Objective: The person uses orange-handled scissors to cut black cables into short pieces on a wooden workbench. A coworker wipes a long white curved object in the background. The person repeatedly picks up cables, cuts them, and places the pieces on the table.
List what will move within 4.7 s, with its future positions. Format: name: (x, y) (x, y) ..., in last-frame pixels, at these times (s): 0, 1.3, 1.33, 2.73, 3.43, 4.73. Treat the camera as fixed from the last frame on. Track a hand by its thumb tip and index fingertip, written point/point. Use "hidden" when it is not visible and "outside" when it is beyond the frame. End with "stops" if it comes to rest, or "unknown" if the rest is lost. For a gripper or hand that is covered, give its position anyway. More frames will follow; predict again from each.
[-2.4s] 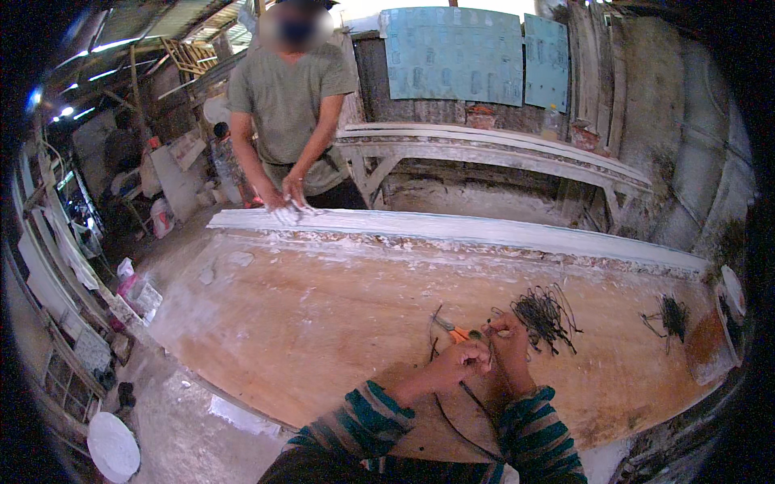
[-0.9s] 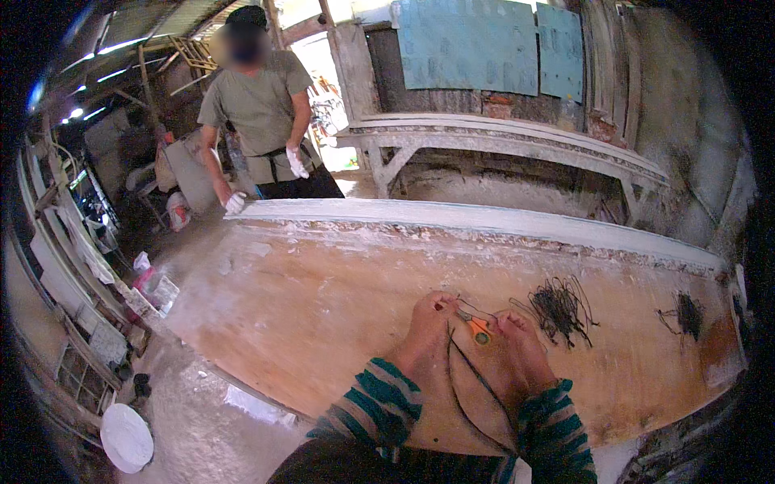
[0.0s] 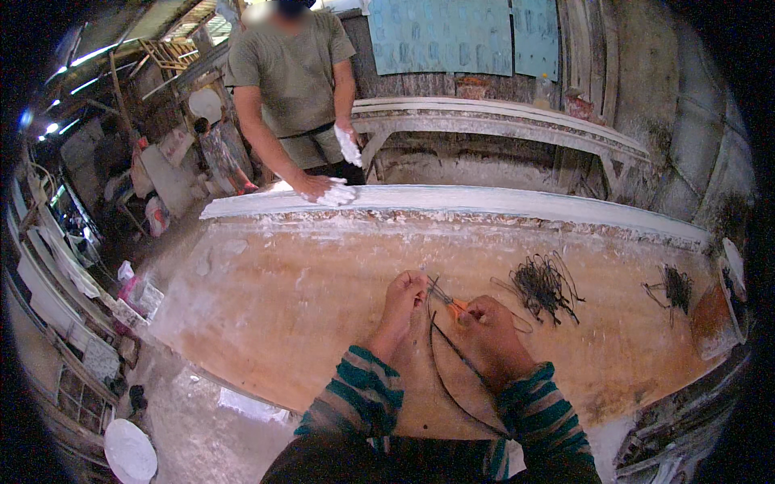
thin knotted black cord loop: (446, 299) (551, 291) (548, 290) hidden hidden hidden
flat black cord strip: (446, 392) (454, 403) (453, 398) (491, 296) (490, 298) (455, 289)
left hand: (422, 282)/(426, 282) (442, 322)/(436, 316) (442, 320)/(437, 314) (428, 287)/(432, 284) (431, 299)/(432, 294) (467, 314)/(471, 315)
right hand: (465, 316)/(468, 313) (546, 286)/(555, 282) (541, 287)/(549, 280) (563, 279)/(552, 275) (571, 277)/(567, 268) (472, 329)/(473, 329)

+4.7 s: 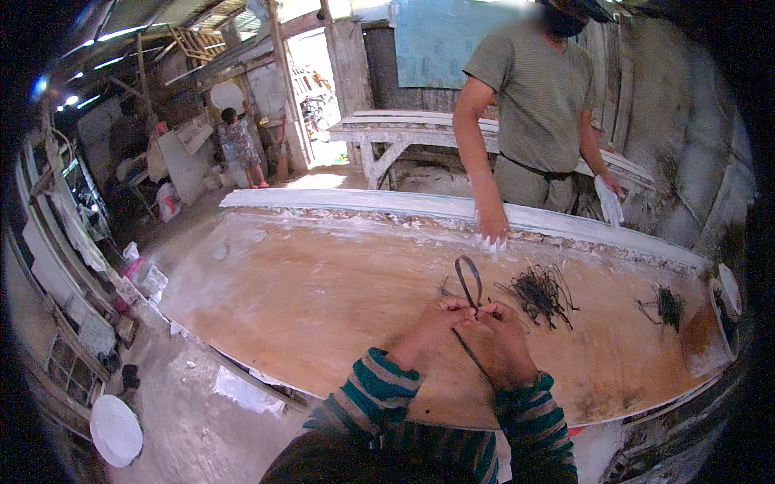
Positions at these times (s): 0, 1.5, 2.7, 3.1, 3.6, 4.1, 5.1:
flat black cord strip: (467, 276) (468, 279) (442, 285) (440, 294) (440, 286) (478, 305) (464, 278)
right hand: (476, 323)/(477, 323) (478, 314)/(475, 313) (473, 318)/(475, 313) (487, 308)/(486, 310) (474, 314)/(472, 311) (473, 324)/(471, 324) (478, 312)/(476, 314)

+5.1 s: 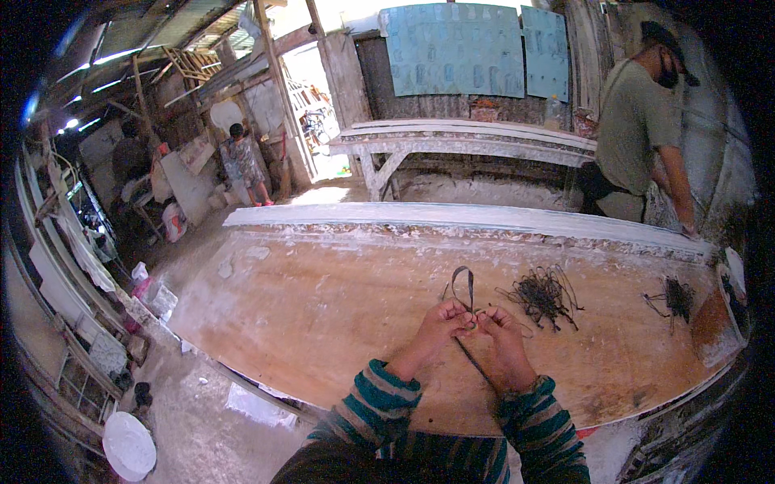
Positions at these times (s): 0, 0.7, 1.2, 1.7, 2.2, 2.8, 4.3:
flat black cord strip: (463, 286) (487, 299) (496, 297) (491, 300) (487, 307) (489, 304) (479, 318)

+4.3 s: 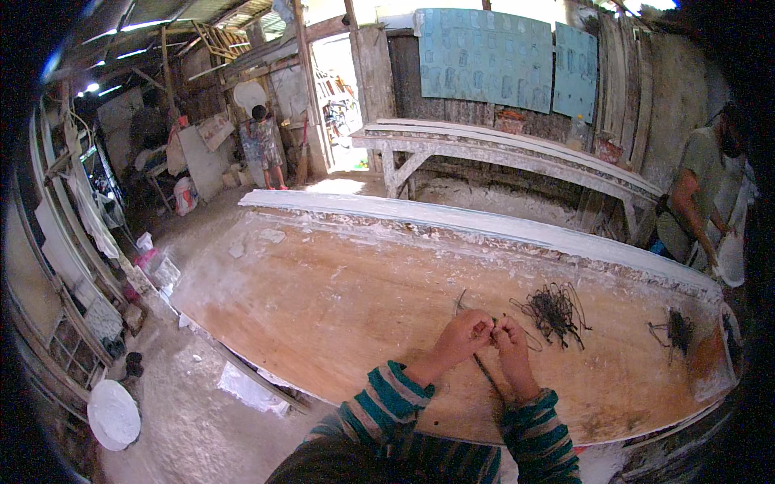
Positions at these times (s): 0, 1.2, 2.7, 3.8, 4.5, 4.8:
flat black cord strip: (494, 327) (489, 332) (490, 331) (491, 360) (506, 358) (504, 355)
right hand: (494, 331)/(496, 334) (498, 324)/(497, 322) (497, 327)/(494, 323) (502, 334)/(507, 332) (504, 334)/(512, 332) (495, 335)/(500, 334)

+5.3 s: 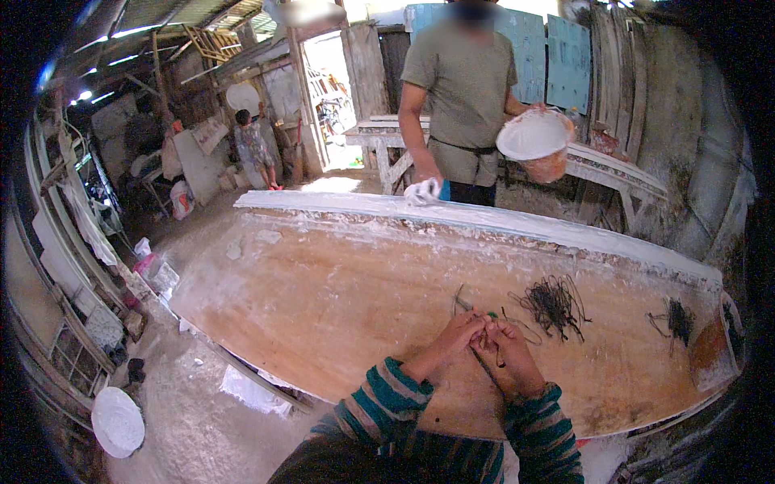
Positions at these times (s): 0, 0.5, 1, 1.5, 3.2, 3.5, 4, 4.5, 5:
flat black cord strip: (498, 351) (497, 359) (503, 358) (504, 354) (500, 317) (491, 312) (480, 313) (507, 328) (475, 312)
left hand: (486, 317)/(488, 330) (489, 335)/(488, 350) (486, 330)/(490, 328) (482, 317)/(489, 318) (486, 331)/(487, 313) (468, 316)/(468, 307) (465, 308)/(464, 306) (490, 341)/(490, 342) (457, 301)/(457, 298)
right hand: (492, 324)/(481, 331) (502, 340)/(507, 354) (505, 323)/(503, 347) (505, 329)/(498, 337) (513, 311)/(509, 310) (520, 311)/(515, 306) (500, 326)/(498, 320) (513, 313)/(516, 308) (496, 327)/(493, 321)

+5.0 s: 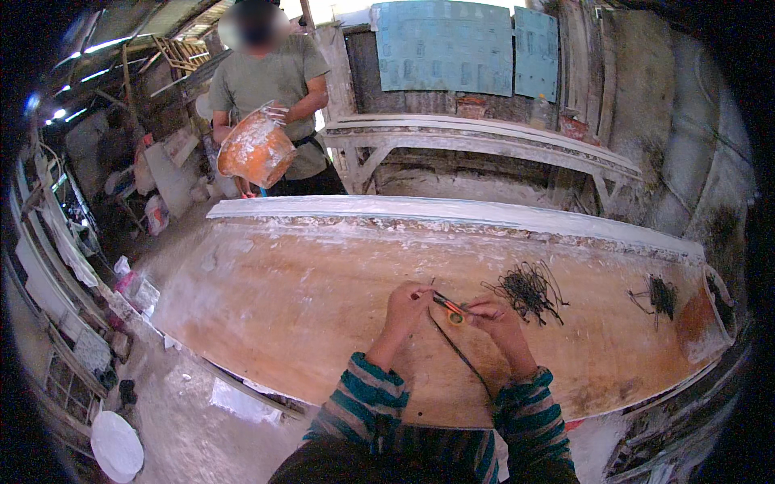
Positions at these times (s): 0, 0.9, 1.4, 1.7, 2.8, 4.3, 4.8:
flat black cord strip: (449, 304) (481, 317) (464, 301) (442, 304) (488, 319) (483, 322) (479, 307)
left hand: (431, 294)/(431, 291) (466, 334)/(465, 330) (450, 306)/(445, 305) (428, 291)/(425, 290) (484, 344)/(476, 343) (476, 342)/(471, 344) (464, 320)/(463, 319)
right hand: (471, 317)/(468, 311) (488, 303)/(490, 298) (488, 300)/(487, 298) (459, 327)/(454, 324) (497, 298)/(502, 296) (492, 304)/(494, 304) (494, 298)/(495, 290)

